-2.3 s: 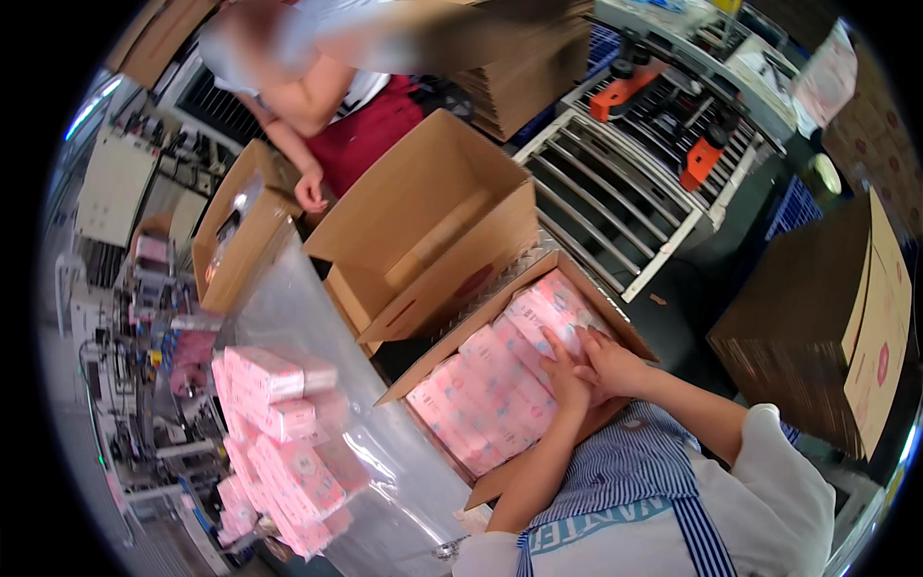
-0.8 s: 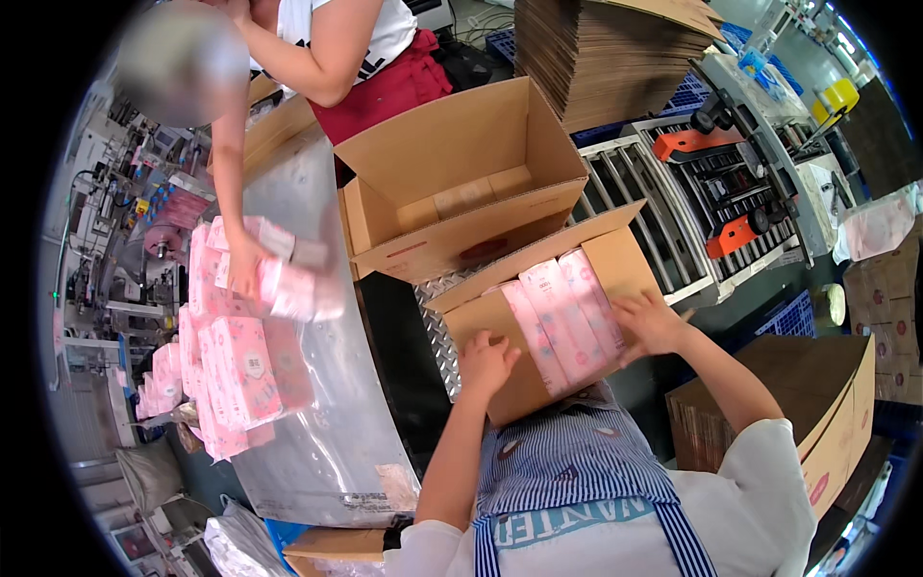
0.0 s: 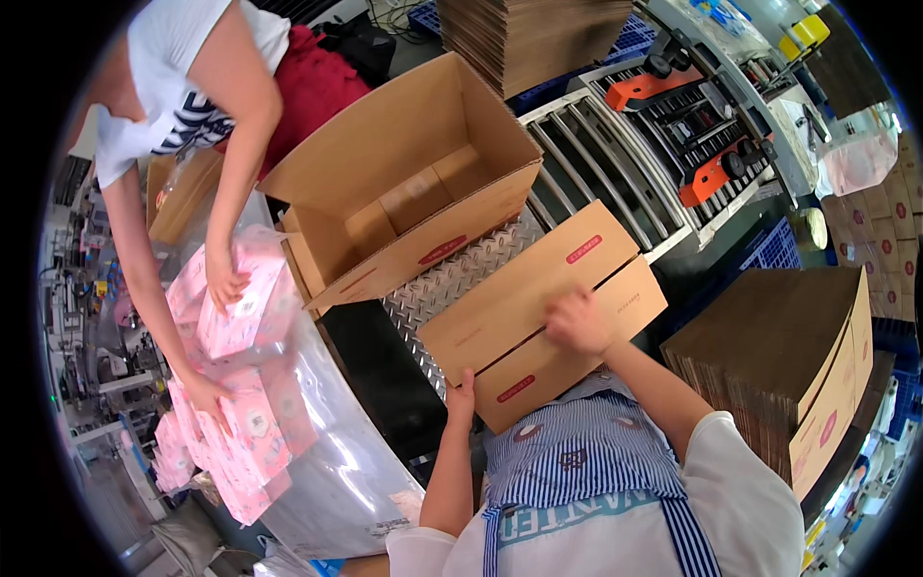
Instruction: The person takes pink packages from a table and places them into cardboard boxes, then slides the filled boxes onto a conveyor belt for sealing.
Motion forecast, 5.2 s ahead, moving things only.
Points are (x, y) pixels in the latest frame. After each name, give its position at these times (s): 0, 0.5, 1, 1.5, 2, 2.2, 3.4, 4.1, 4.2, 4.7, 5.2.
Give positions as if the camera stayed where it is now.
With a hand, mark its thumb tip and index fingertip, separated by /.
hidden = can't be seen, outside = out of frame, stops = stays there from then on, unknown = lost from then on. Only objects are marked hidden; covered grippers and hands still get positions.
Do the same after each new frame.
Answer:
filled cardboard box: (542, 317) (600, 216) (658, 124) (680, 114) (705, 121) (705, 121) hidden hidden hidden hidden hidden
folding cardboard box with red logo: (834, 404) (834, 404) (834, 404) (834, 404) (834, 404) (834, 404) (775, 404) (527, 356) (527, 338) (523, 339) (533, 326)
left hand: (472, 371)/(453, 363) (544, 309)/(518, 311) (585, 154)/(551, 149) (592, 285)/(577, 274) (484, 372)/(478, 372) (478, 369)/(474, 368) (655, 390)/(676, 366) (474, 390)/(474, 371) (461, 359)/(459, 343) (336, 378)/(334, 383) (470, 328)/(473, 315)
right hand: (562, 320)/(562, 306) (625, 147)/(633, 153) (661, 128)/(667, 111) (663, 179)/(668, 149) (736, 330)/(745, 311) (773, 388)/(790, 372) (847, 534)/(843, 532) (604, 366)/(604, 347) (608, 381)/(615, 367) (729, 331)/(736, 328) (644, 400)/(626, 348)

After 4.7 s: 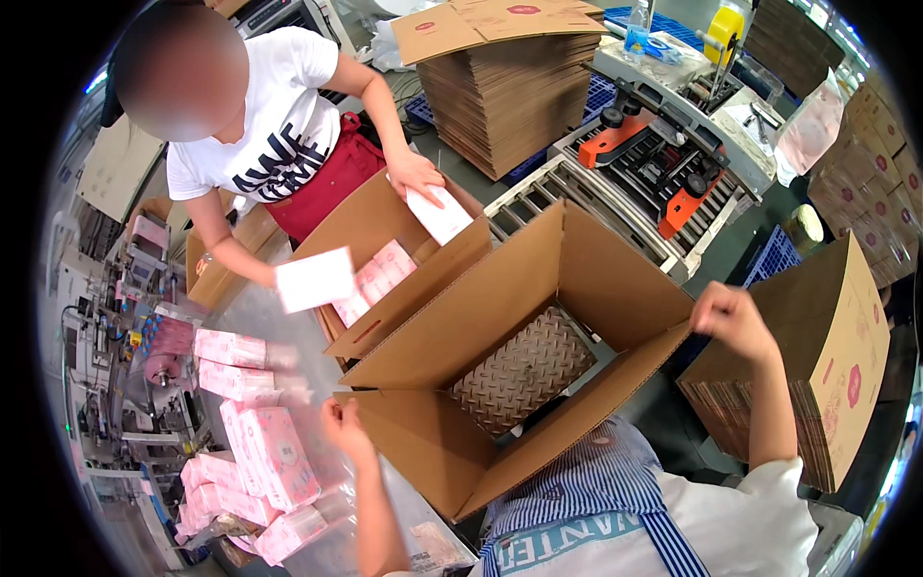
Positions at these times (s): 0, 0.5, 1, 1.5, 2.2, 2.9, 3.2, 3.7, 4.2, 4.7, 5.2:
folding cardboard box with red logo: (516, 361) (537, 362) (520, 357) (500, 374) (535, 349) (541, 348) (531, 366) (469, 390) (442, 399) stops
pair of pink tissue packs: hidden hidden hidden hidden (265, 466) (265, 466) (265, 466) (271, 487) (301, 493) (328, 512) (432, 415)
left hand: (357, 396)/(355, 401) (474, 361)/(476, 350) (492, 391)/(473, 369) (434, 406)/(398, 393) (437, 397)/(428, 393) (432, 415)/(432, 404) (431, 417)/(417, 417) (338, 513)/(302, 514) (314, 512)/(279, 506) (324, 529)/(324, 512) (437, 445)/(412, 422)
right hand: (693, 312)/(699, 308) (633, 399)/(614, 361) (507, 286)/(492, 274) (585, 242)/(582, 248) (580, 325)/(573, 319) (639, 253)/(631, 246) (622, 284)/(620, 277) (474, 336)/(458, 307) (376, 501)/(359, 475) (352, 494)/(350, 468) (464, 426)/(454, 397)

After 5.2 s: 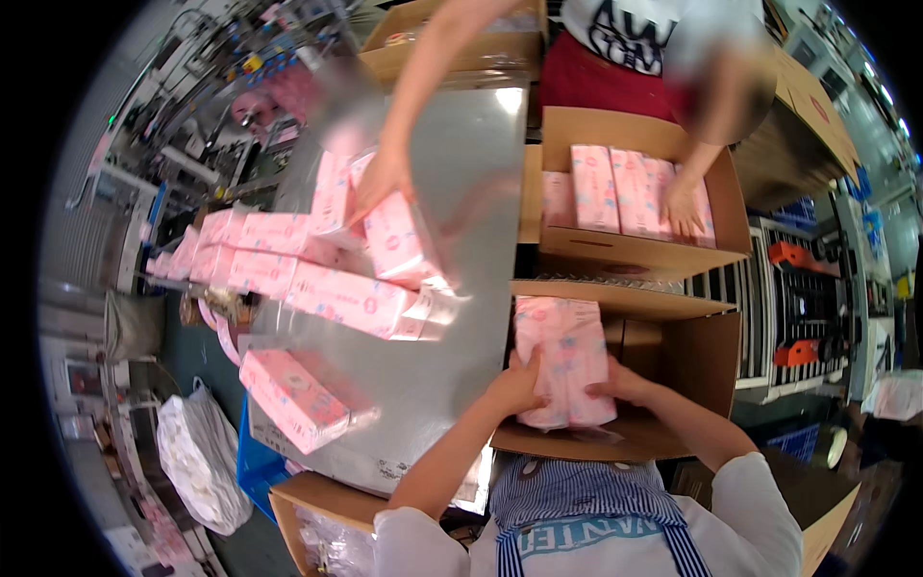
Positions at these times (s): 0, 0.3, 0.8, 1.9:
pair of pink tissue packs: (562, 361) (540, 362) (525, 374) (525, 374)
bunch of three pink tissue packs: (300, 271) (300, 271) (354, 280) (411, 327)
left hand: (542, 389)/(531, 351) (546, 372)/(540, 365) (394, 305)/(379, 288) (358, 403)/(337, 366)
right hand: (585, 392)/(584, 356) (564, 388)/(569, 363) (461, 349)/(466, 311) (456, 349)/(462, 280)

